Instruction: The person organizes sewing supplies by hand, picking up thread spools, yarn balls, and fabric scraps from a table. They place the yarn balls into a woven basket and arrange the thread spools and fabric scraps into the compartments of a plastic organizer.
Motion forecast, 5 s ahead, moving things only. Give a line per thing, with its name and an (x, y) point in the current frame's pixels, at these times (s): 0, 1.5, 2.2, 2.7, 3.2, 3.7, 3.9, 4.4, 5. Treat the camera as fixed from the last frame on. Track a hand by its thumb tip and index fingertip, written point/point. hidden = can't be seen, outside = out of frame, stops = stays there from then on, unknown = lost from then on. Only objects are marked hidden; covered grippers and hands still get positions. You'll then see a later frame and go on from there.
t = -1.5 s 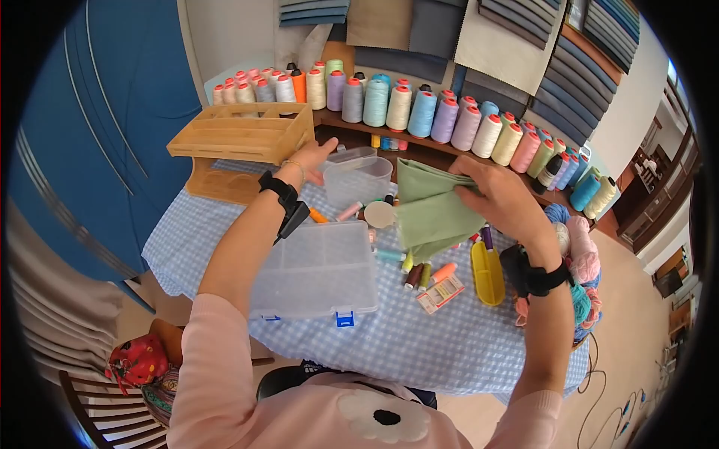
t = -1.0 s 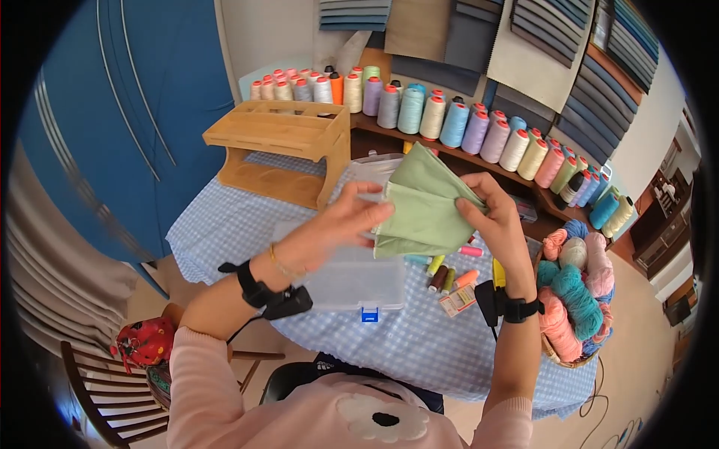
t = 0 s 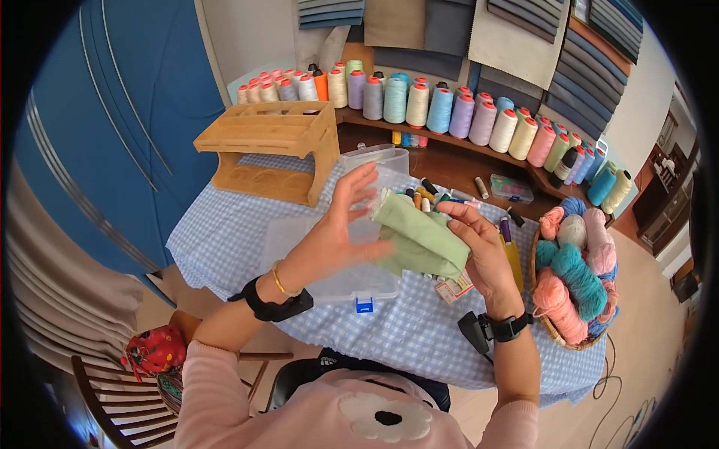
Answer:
light green fabric piece: (422, 238) (412, 229) (442, 229) (454, 222) (454, 246) (469, 288) (471, 288) (456, 303) (454, 299)
left hand: (389, 237)/(382, 184) (389, 210)/(405, 205) (404, 229)/(415, 217) (411, 267)/(422, 231) (395, 309)/(400, 247) (412, 339)/(428, 306) (422, 337)/(441, 310) (425, 338)/(434, 331) (417, 346)/(427, 336)
right hand: (452, 220)/(440, 207) (447, 247)/(441, 225) (505, 198)/(494, 186) (525, 176)/(507, 157) (535, 192)/(522, 177) (496, 249)/(502, 239) (496, 255)/(501, 240) (467, 298)/(474, 276) (450, 333)/(453, 307)

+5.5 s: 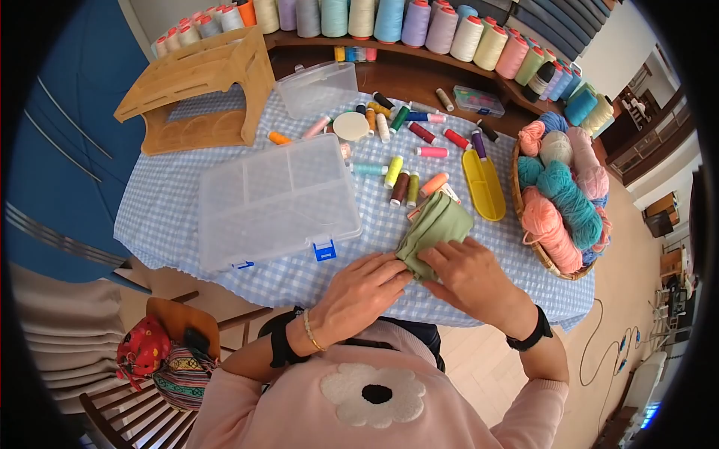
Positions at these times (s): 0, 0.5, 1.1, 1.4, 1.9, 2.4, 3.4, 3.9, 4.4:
light green fabric piece: (434, 232) (426, 238) (442, 235) (445, 226) (327, 68) (321, 66) (325, 89) (327, 90) (325, 98)
left hand: (398, 292)/(410, 275) (399, 286)/(407, 267) (411, 272)/(411, 188) (424, 259)/(420, 214) (291, 63)/(293, 55) (283, 71)/(293, 67) (297, 90)/(303, 89) (328, 96)/(314, 108) (328, 107)/(307, 116)
right hand: (435, 276)/(433, 259) (443, 257)/(441, 236) (465, 226)/(467, 206) (467, 211)/(474, 192) (371, 55)/(366, 51) (345, 58)/(349, 49) (350, 90)/(352, 86) (334, 94)/(342, 95) (325, 96)/(341, 101)

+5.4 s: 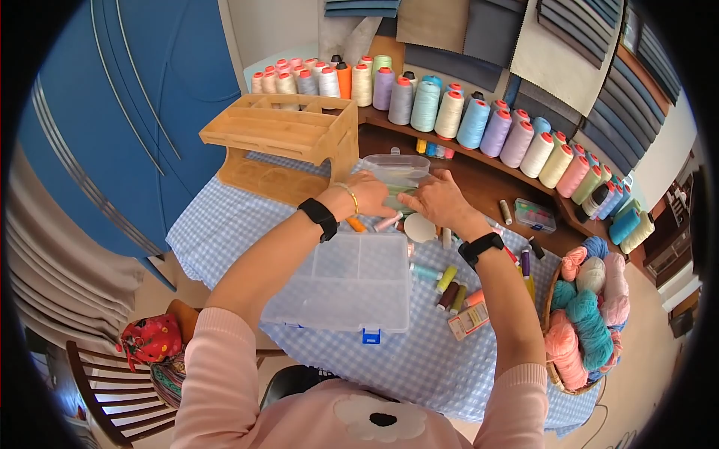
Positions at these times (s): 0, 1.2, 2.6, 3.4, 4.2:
round cream and yellow disc: (419, 227) (419, 227) (399, 186) (395, 198) (395, 198)
left hand: (392, 220)/(366, 208) (379, 206)/(381, 196) (362, 228)/(377, 198) stops
right hand: (400, 199)/(421, 205) (463, 268)/(462, 253) (406, 181)/(409, 173) (436, 226)/(438, 221) (508, 278)/(509, 267)

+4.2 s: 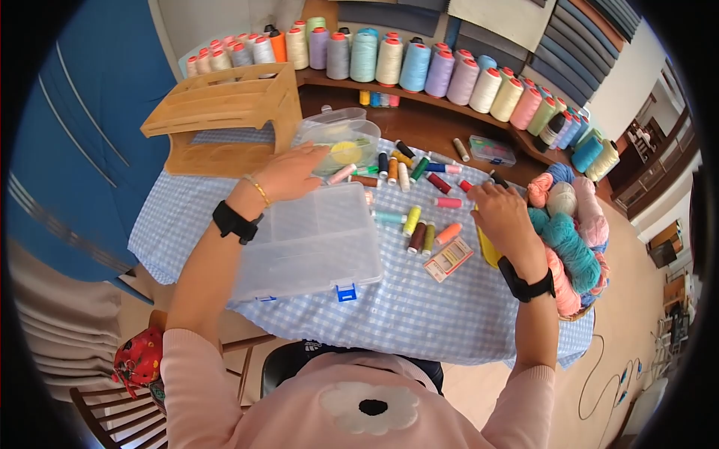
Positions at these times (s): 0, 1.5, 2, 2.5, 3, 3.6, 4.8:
flat packet of sewing needles: (447, 259) (347, 121) (338, 155) (345, 150) stops
large clear compartment organizer with blue latches: (308, 242) (308, 242) (308, 242) (308, 242) (308, 242) (308, 242) (299, 266)
left hand: (319, 182)/(327, 150) (315, 182)/(325, 149) (313, 170)/(317, 154) (318, 162)/(317, 158) (326, 152)/(322, 153) (347, 162)/(352, 151) (297, 218)/(306, 200)
right hand: (476, 211)/(475, 199) (371, 120)/(365, 113) (350, 141)/(342, 138) (399, 143)/(392, 137) (434, 185)/(435, 167) (427, 200)/(424, 173) (367, 206)/(363, 188)

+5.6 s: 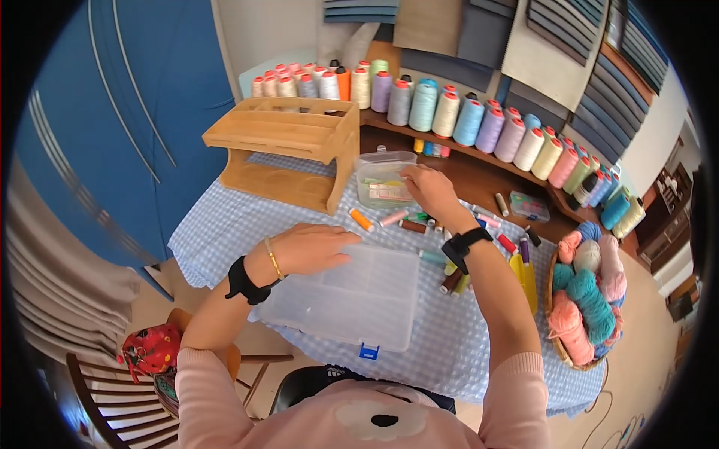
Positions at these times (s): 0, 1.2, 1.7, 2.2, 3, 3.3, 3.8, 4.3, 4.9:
small clear box with yellow-handled lid: (386, 181) (386, 181) (386, 181) (386, 181) (386, 181) (386, 181) (397, 189) (401, 186) (412, 185)
green pen-like sewing tool: (418, 217) (418, 217) (417, 220) (427, 179) (420, 193) stops
left hand: (342, 258)/(355, 238) (376, 156)/(365, 153) (401, 183)/(378, 157) (402, 211)/(389, 166) (400, 209)/(383, 166) (402, 182)/(384, 162) (377, 168)/(369, 176) (371, 166)/(370, 150) (387, 167)/(378, 144)
right hand: (409, 182)/(406, 177) (466, 202)/(461, 195) (428, 222)/(420, 214) (446, 189)/(450, 180) (418, 211)/(420, 185) (465, 234)/(466, 207) (470, 265)/(471, 240) stops

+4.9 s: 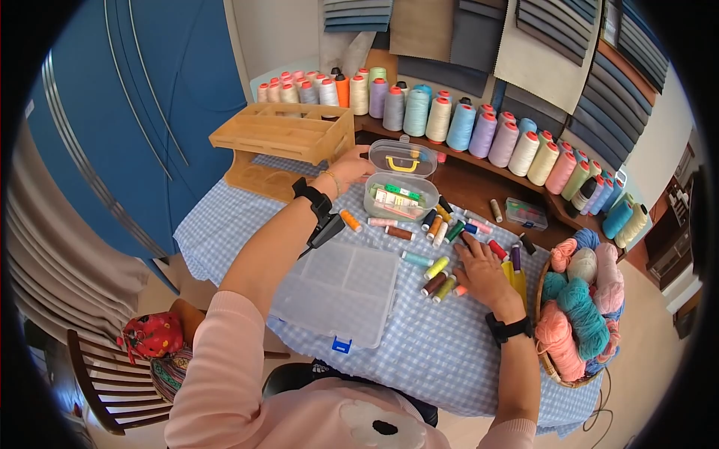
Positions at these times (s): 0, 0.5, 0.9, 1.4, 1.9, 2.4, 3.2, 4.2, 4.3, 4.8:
small clear box with yellow-handled lid: (400, 187) (397, 191) (397, 196) (404, 194) (404, 194) (402, 194) (405, 193) (384, 166) (385, 166) (374, 171)
left hand: (377, 170)/(371, 148) (379, 162)/(378, 148) (383, 201)/(384, 181) (386, 205)/(407, 172) (385, 206)/(416, 175) (389, 209)/(416, 177) (399, 210)/(417, 173) (394, 177)/(385, 140) (394, 177)/(385, 138) (338, 285)/(364, 234)

